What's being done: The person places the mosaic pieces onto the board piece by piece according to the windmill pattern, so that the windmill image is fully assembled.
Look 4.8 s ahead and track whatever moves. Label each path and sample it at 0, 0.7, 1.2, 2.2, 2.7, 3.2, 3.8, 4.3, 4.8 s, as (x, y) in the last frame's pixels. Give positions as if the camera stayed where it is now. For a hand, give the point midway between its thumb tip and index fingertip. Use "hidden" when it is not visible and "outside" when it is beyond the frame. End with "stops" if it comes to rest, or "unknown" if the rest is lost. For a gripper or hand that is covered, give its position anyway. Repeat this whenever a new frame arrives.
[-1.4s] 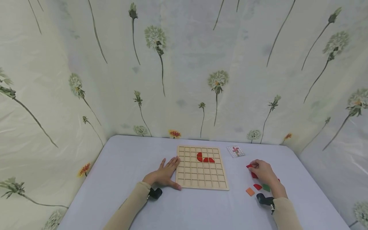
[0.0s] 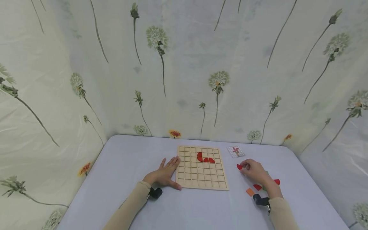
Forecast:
red quarter-circle tile: (240, 167) (230, 165) (212, 162) (195, 164) stops
right hand: (245, 166) (235, 164) (217, 161) (201, 162) (201, 162) (201, 162) (212, 163) (240, 168) (256, 172)

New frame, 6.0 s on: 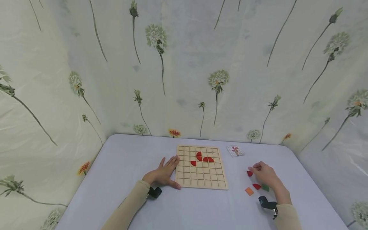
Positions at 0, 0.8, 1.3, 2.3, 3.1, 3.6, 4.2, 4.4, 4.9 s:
red quarter-circle tile: (250, 173) (250, 172) (250, 171) (219, 164) (202, 163) (201, 162) stops
right hand: (256, 168) (254, 171) (254, 171) (224, 163) (207, 161) stops

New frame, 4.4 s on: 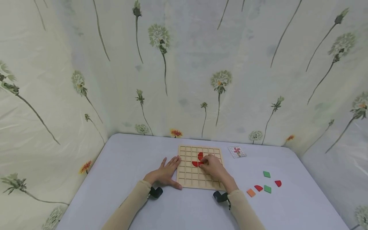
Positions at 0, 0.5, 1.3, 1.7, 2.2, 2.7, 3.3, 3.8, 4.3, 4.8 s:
red quarter-circle tile: (278, 183) (278, 183) (278, 183) (278, 183) (278, 183) (278, 183) (281, 183) (281, 184) (282, 177) (273, 171)
right hand: (206, 162) (206, 162) (229, 164) (252, 163) (274, 170) (284, 179) (283, 180) (284, 182) (283, 177) (276, 170)

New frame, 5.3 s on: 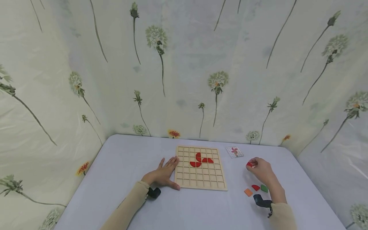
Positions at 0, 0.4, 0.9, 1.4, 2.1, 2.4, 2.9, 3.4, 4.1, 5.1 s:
red quarter-circle tile: (250, 165) (231, 164) (214, 164) (207, 164) stops
right hand: (253, 164) (234, 163) (218, 163) (212, 163) (211, 164) (210, 164) (211, 164) (218, 167) (248, 176) (258, 183)

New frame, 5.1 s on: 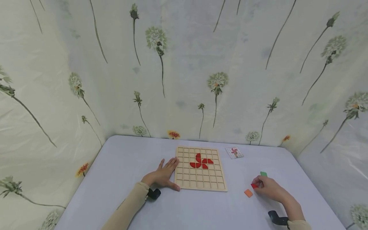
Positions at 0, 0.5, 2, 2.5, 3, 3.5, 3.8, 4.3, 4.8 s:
red quarter-circle tile: (255, 186) (250, 178) (247, 178) (236, 174) (217, 172) (207, 173) stops
right hand: (258, 184) (254, 178) (251, 176) (240, 173) (222, 171) (212, 172) stops

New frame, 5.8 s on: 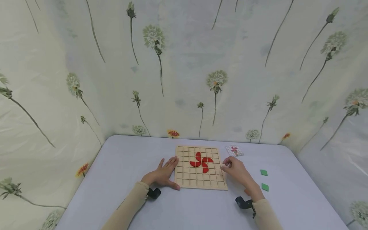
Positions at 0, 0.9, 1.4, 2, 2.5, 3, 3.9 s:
green square tile: (264, 172) (263, 173) (262, 174) (263, 172) (254, 165) (231, 162) (202, 168)
right hand: (228, 164) (266, 165) (269, 170) (269, 171) (259, 164) (237, 162) (208, 167)

